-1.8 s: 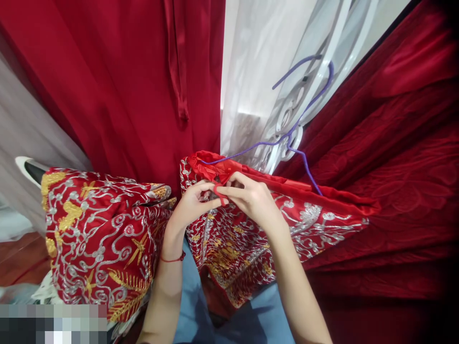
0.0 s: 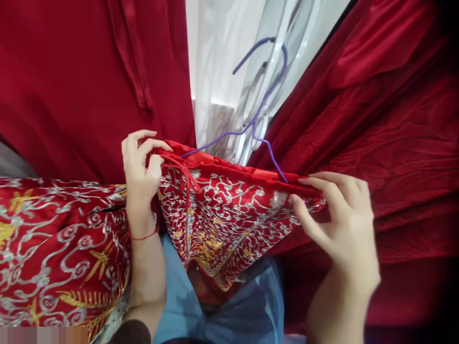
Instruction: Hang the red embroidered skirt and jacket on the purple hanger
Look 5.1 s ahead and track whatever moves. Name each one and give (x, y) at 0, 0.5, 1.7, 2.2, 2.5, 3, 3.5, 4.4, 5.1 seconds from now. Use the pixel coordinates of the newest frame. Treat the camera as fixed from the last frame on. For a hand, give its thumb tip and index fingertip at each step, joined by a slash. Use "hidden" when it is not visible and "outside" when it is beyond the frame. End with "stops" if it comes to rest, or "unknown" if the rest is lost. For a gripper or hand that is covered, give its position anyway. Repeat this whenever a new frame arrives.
red embroidered skirt: (226, 215) (231, 248) hidden hidden hidden hidden hidden hidden hidden
red and gold embroidered jacket: (65, 253) (65, 253) (65, 253) (45, 265) (72, 318) outside outside (247, 330) (220, 337)
left hand: (157, 155)/(168, 150) (158, 148)/(161, 144) outside/(175, 322) (30, 320)/(67, 280) unknown
right hand: (293, 196)/(298, 184) (323, 186)/(319, 188) (238, 300)/(259, 265) (230, 333)/(223, 315) outside outside outside outside unknown

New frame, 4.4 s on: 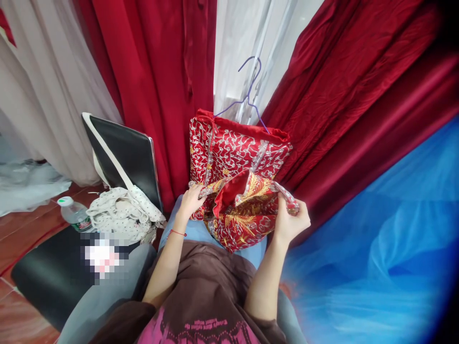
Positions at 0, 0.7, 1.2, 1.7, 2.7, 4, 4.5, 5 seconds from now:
red embroidered skirt: (235, 158) (235, 158) (235, 158) (235, 158) (232, 163) (230, 178) stops
red and gold embroidered jacket: (240, 210) (228, 176) (212, 203) (195, 152) (170, 175) (188, 146) (190, 154) (190, 152)
left hand: (205, 197)/(206, 188) (245, 125)/(224, 113) (238, 164)/(233, 156) (206, 97)/(191, 94) (175, 111)/(170, 109) (229, 103)/(218, 105) (237, 103)/(235, 113) (239, 109)/(238, 120)
right hand: (282, 192)/(286, 200) (291, 161)/(297, 170) (247, 174)/(255, 180) (230, 162)/(232, 157) (198, 129)/(203, 137) (255, 109)/(245, 132) (241, 116)/(241, 132) (233, 111)/(234, 131)

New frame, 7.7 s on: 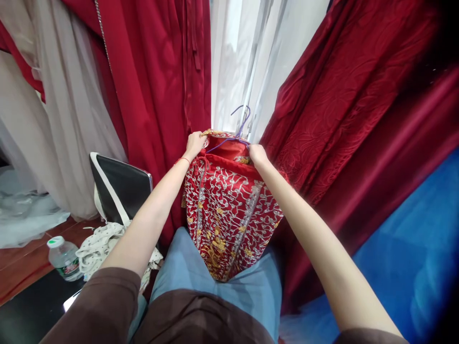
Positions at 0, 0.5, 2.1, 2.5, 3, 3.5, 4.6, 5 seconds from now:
red and gold embroidered jacket: (219, 145) (199, 146) (178, 160) (191, 172) (195, 194) (194, 187) (199, 189) (198, 192)
left hand: (205, 136)/(204, 140) (194, 130)/(196, 126) (169, 136)/(170, 136) (200, 196)/(194, 194) (212, 155)/(209, 149) (215, 148)/(212, 141) (252, 148)/(247, 149) (246, 147)/(244, 149)

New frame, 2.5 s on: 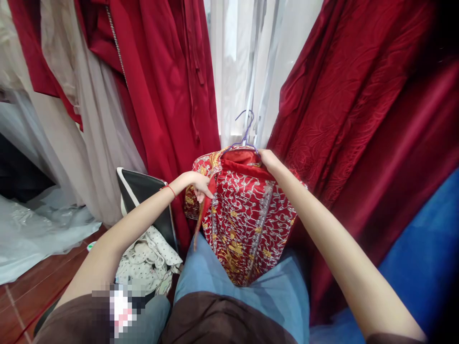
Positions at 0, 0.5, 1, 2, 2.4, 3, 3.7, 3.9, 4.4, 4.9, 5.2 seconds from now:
red and gold embroidered jacket: (203, 177) (209, 197) (206, 191) (211, 193) (211, 195) (239, 175) (240, 173) (224, 193) (216, 185) (236, 190) (233, 184)
left hand: (213, 198)/(207, 197) (221, 159)/(218, 153) (224, 152)/(220, 146) (259, 148)/(255, 150) (253, 148)/(252, 150) (258, 165)/(258, 149) (259, 159)/(259, 150) (260, 156)/(260, 151) (244, 164)/(239, 148) (226, 182)/(227, 185) (222, 178)/(222, 188)
right hand: (255, 150)/(254, 155) (254, 151)/(253, 157) (253, 151)/(252, 157) (262, 150)/(261, 153) (266, 176)/(267, 179) (302, 150)/(307, 153) (301, 164)/(311, 181) (284, 177)/(285, 183) (269, 190)/(267, 186) (266, 192)/(265, 189) (265, 184)/(262, 186)

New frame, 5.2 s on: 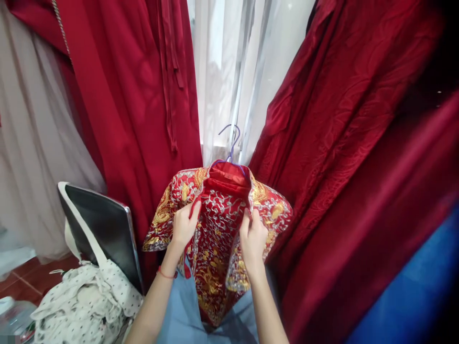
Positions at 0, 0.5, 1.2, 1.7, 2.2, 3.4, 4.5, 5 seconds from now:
red and gold embroidered jacket: (212, 210) (207, 204) (223, 206) (222, 211) (222, 215) (226, 207) stops
left hand: (199, 203)/(199, 214) (216, 215)/(210, 228) (217, 210)/(218, 208) (209, 233)/(207, 234) (194, 254)/(193, 257) (208, 265)/(209, 262) (213, 269)/(211, 271) (213, 267)/(211, 271)
right hand: (248, 212)/(244, 212) (240, 205)/(237, 211) (226, 208)/(224, 210) (231, 231)/(231, 228) (223, 251)/(225, 261) (217, 270)/(219, 273) stops

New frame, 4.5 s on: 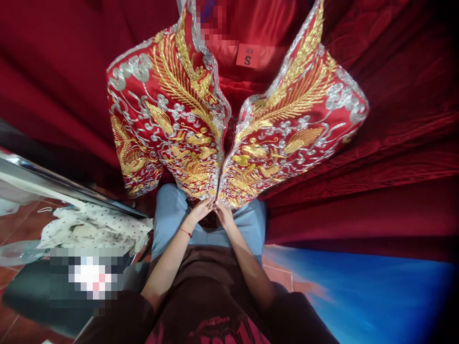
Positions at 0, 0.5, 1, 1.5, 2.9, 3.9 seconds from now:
right hand: (215, 202)/(217, 201) (215, 202)/(216, 201) (215, 202)/(216, 201) (216, 199)/(218, 195) (212, 201)/(210, 209) (214, 199)/(214, 202)

